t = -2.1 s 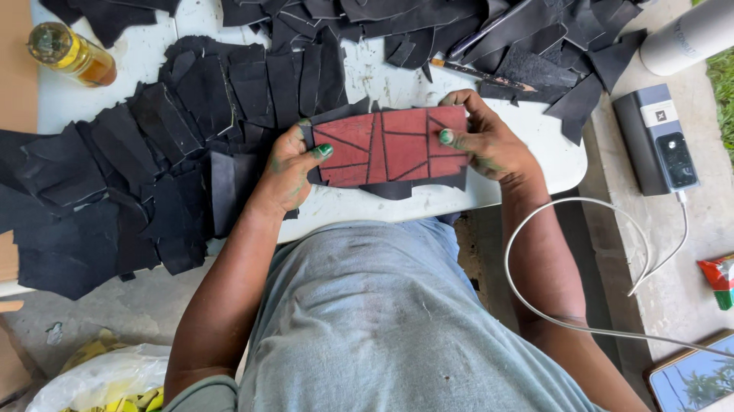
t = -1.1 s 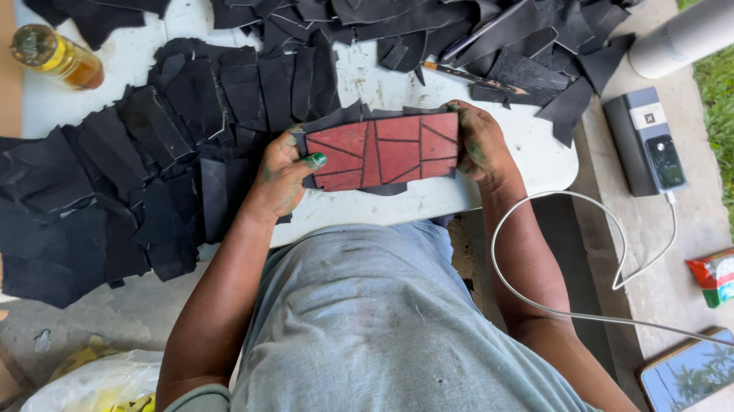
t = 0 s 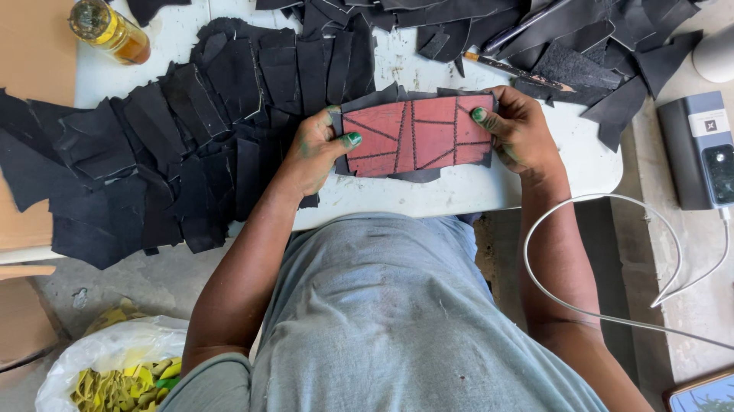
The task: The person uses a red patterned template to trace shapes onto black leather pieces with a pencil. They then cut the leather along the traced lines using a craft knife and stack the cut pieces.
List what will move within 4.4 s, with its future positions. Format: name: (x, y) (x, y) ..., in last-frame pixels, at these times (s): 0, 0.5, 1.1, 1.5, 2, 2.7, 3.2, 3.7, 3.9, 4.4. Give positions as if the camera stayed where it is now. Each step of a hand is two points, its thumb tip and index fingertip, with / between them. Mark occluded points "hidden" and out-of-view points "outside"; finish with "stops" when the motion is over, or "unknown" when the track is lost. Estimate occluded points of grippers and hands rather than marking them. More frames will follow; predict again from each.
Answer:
red patterned template: (417, 135) (424, 133) (425, 130) (423, 131) (421, 131) (419, 133) (425, 133) (421, 134) (429, 134) (528, 100)
left hand: (357, 139)/(361, 118) (365, 142)/(368, 118) (350, 120)/(361, 121) (361, 139)/(360, 115) (358, 141)/(362, 113) (356, 146)/(359, 114) (366, 140)/(369, 115) (364, 135)/(364, 120) (379, 141)/(355, 127) (369, 124)/(366, 108)
right hand: (481, 113)/(480, 103) (487, 108)/(486, 101) (487, 109)/(483, 100) (479, 115)/(480, 102) (476, 116)/(475, 100) (475, 118)/(478, 102) (482, 115)/(486, 99) (482, 114)/(487, 97) (488, 115)/(498, 105) (578, 101)/(588, 98)

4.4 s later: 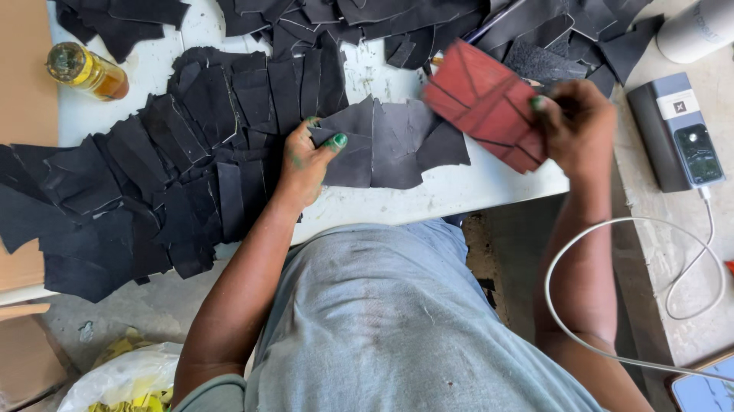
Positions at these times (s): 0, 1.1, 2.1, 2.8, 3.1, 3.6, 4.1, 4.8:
red patterned template: (487, 105) (529, 142) stops
black leather patchwork panel: (389, 143) (395, 159) (395, 155) (395, 153) (399, 149) (397, 155) (396, 153) (393, 161)
left hand: (342, 142)/(337, 127) (371, 162)/(377, 117) (371, 160)/(377, 118) (373, 150)/(379, 124) (372, 144)/(379, 124) (372, 140)/(376, 135) (372, 119)/(375, 120) (372, 118)/(368, 121)
right hand: (539, 99)/(549, 96) (395, 155)/(389, 136) (394, 150)/(395, 134) (391, 147)/(412, 127) (393, 138)/(397, 127) (391, 138)/(396, 130) (391, 118)/(389, 113) (393, 117)/(393, 116)

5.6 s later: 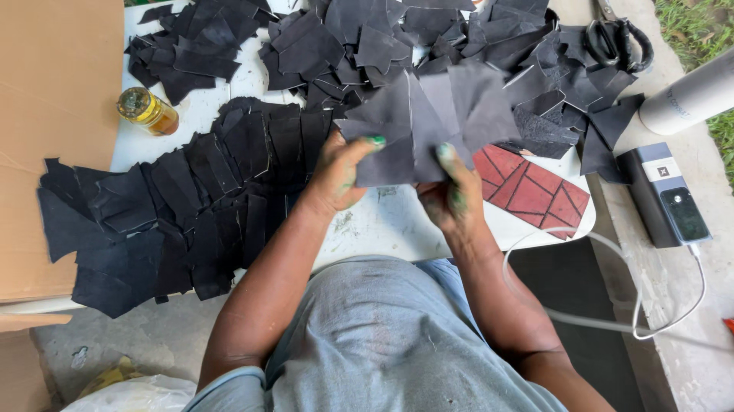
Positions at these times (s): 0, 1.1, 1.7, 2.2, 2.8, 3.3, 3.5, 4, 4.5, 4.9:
black leather patchwork panel: (427, 124) (446, 106) (428, 115) (440, 113) (442, 115) (441, 115) (446, 118) (451, 129) (446, 139) (421, 190)
left hand: (378, 142)/(384, 119) (400, 131)/(388, 116) (391, 155)/(382, 104) (397, 148)/(382, 106) (395, 172)/(383, 109) (393, 167)/(374, 110) (400, 166)/(380, 120) (405, 162)/(395, 136) (412, 143)/(401, 134) (385, 210)/(385, 163)
right hand: (443, 148)/(432, 139) (423, 136)/(433, 124) (424, 154)/(422, 142) (424, 151)/(430, 139) (424, 166)/(425, 150) (415, 167)/(419, 161) (412, 162)/(418, 149) (422, 157)/(432, 155) (424, 173)/(428, 165) (444, 223)/(437, 205)

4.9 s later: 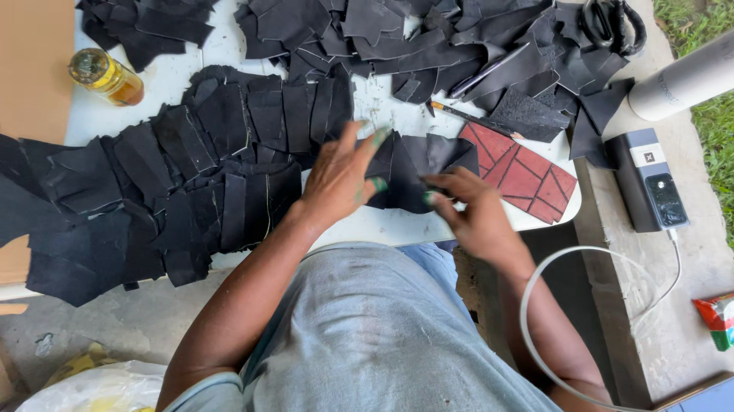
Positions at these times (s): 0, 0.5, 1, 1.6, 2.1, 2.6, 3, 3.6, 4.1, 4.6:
black leather patchwork panel: (413, 169) (412, 153) (409, 133) (404, 130) (406, 136) (407, 131) stops
right hand: (437, 205)/(430, 186) (388, 185)/(394, 150) (394, 163)/(396, 137) (391, 159)/(384, 133) (397, 164)/(389, 140) (408, 173)/(397, 148) (410, 188)/(400, 160) (399, 176)/(392, 145) (402, 178)/(395, 143) (402, 188)/(398, 156)

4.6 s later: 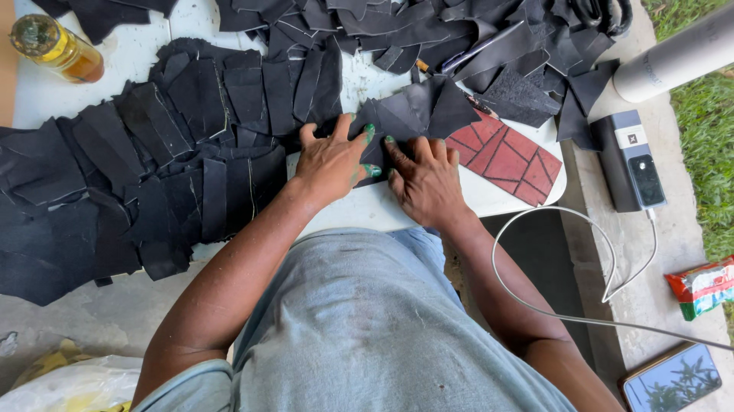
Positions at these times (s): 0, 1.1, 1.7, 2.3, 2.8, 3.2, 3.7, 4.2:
red patterned template: (503, 156) (515, 161) (417, 148) (417, 135) (411, 122) (409, 127) (424, 130) (433, 130)
black leather patchwork panel: (406, 120) (409, 150) (411, 153) (415, 124) (407, 122) (404, 128) (418, 130) (427, 125)
black pencil with orange end: (458, 88) (458, 88) (453, 85) (509, 113) (521, 106) (517, 111) (533, 104) (534, 104)
left hand: (365, 173)/(367, 134) (348, 150)/(362, 113) (368, 162)/(364, 116) (349, 133)/(349, 99) (345, 132)/(345, 90) (348, 142)/(345, 94) (357, 133)/(362, 102) (364, 144)/(366, 87)
right hand: (396, 181)/(391, 148) (536, 152)/(548, 148) (451, 100)/(451, 82) (508, 136)/(490, 97) (476, 125)/(476, 112) (476, 126)/(494, 130) (496, 124)/(509, 119) (499, 120)/(504, 108)

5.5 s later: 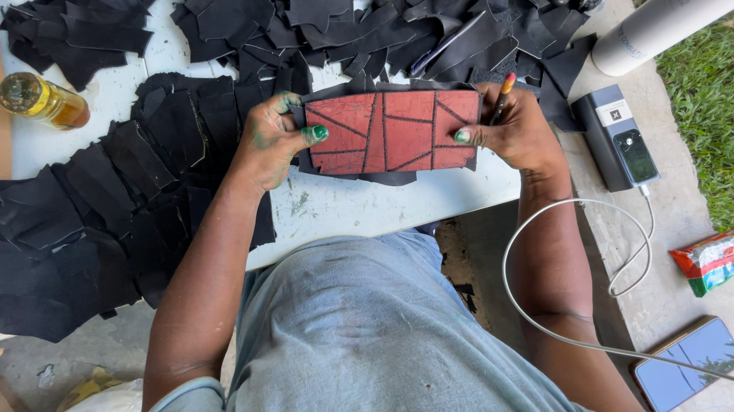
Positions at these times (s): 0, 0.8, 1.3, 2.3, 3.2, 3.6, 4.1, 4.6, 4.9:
red patterned template: (391, 132) (398, 133) (400, 127) (401, 127) (383, 168) (384, 170) (378, 168) (388, 168) (392, 168)
black leather patchwork panel: (387, 129) (394, 133) (395, 127) (397, 125) (380, 171) (381, 173) (370, 172) (382, 171) (385, 170)
black pencil with orange end: (498, 108) (490, 100) (493, 97) (503, 100) (456, 130) (455, 131) (357, 113) (393, 55) (398, 67)
left hand: (323, 133)/(316, 108) (332, 143)/(319, 108) (332, 133)/(309, 89) (323, 129)/(308, 91) (323, 168)/(313, 144) (361, 179)/(377, 161) (409, 231)/(405, 164) (415, 228)/(407, 169) (417, 226)/(409, 167)
right hand: (459, 135)/(461, 110) (462, 121)/(473, 115) (466, 119)/(467, 106) (460, 121)/(465, 106) (431, 163)/(455, 115) (431, 162)/(453, 117) (343, 142)/(336, 128) (356, 84)/(363, 71) (372, 94)/(372, 85)

